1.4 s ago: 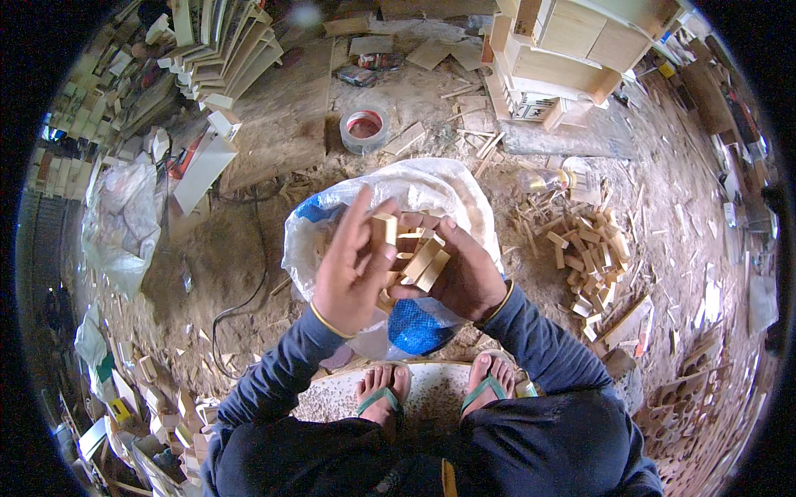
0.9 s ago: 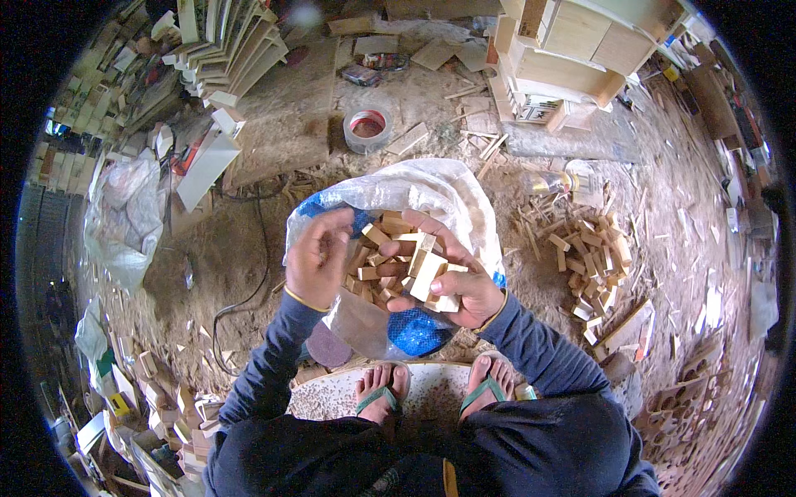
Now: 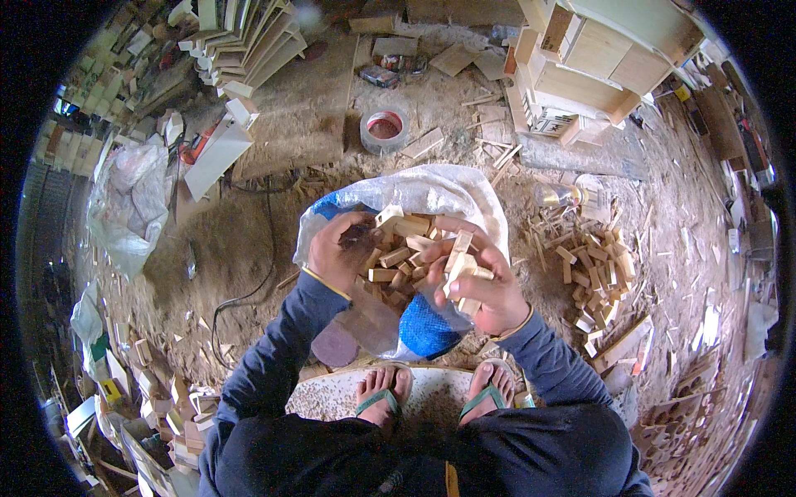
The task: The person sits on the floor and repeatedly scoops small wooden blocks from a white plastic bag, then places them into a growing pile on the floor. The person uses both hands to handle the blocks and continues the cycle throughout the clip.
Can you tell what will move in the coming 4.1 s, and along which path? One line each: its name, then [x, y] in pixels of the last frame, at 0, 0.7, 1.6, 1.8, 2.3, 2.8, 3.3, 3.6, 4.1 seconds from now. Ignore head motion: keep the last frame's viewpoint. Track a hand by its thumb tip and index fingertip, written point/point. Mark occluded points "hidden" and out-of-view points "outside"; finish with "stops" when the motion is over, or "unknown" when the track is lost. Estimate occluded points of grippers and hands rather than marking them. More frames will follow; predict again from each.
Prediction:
handful of small wooden blocks: [463, 271] [461, 263] [473, 265] [470, 266] [469, 285] [464, 281] [577, 268] [592, 277] [573, 279]
left hand: [379, 235]/[370, 223] [413, 280]/[396, 261] [376, 271]/[372, 243] [370, 285]/[367, 248] [385, 257]/[387, 251] [422, 287]/[425, 276] [364, 272]/[366, 247] [367, 271]/[367, 239] [371, 275]/[370, 247]
right hand: [453, 287]/[440, 222] [438, 274]/[445, 226] [457, 280]/[460, 241] [457, 272]/[458, 237] [452, 286]/[443, 238] [436, 297]/[447, 245] [618, 256]/[584, 228] [624, 277]/[603, 241] [603, 280]/[576, 238]

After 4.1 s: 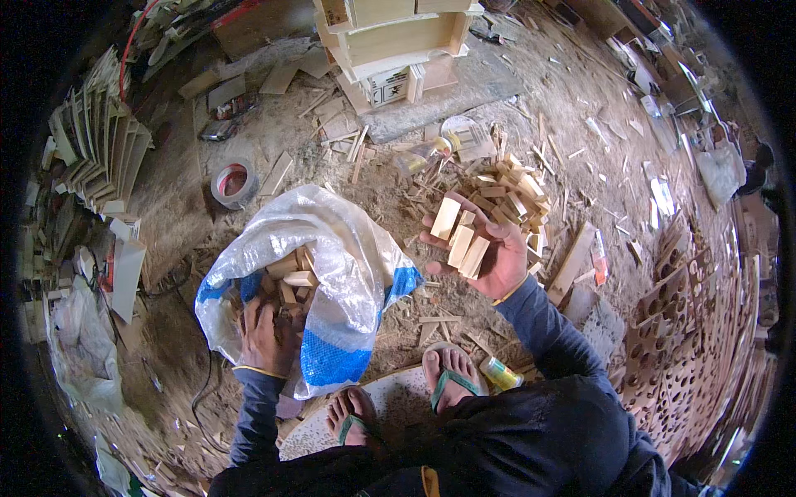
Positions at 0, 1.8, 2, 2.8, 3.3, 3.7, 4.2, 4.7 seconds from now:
white and blue plastic bag: [305, 286] [305, 286] [305, 286] [311, 302] [303, 307] [322, 296] [327, 321] [328, 314]
handful of small wooden blocks: [461, 239] [562, 218] [535, 186] hidden hidden hidden hidden hidden
small wooden block: hidden hidden hidden [280, 310] [204, 323] [204, 319] [351, 415] hidden
left hand: [280, 323]/[266, 299] [286, 330]/[275, 298] [288, 330]/[273, 297] [280, 325]/[266, 312] [211, 331]/[205, 318] [217, 329]/[211, 316] [342, 424]/[342, 407] [307, 359]/[297, 339]
right hand: [495, 224]/[448, 194] [602, 203]/[575, 192] [579, 195]/[552, 193] [363, 350]/[356, 340] [331, 331]/[318, 313] [385, 312]/[350, 286] [350, 326]/[332, 315] [342, 311]/[318, 302]

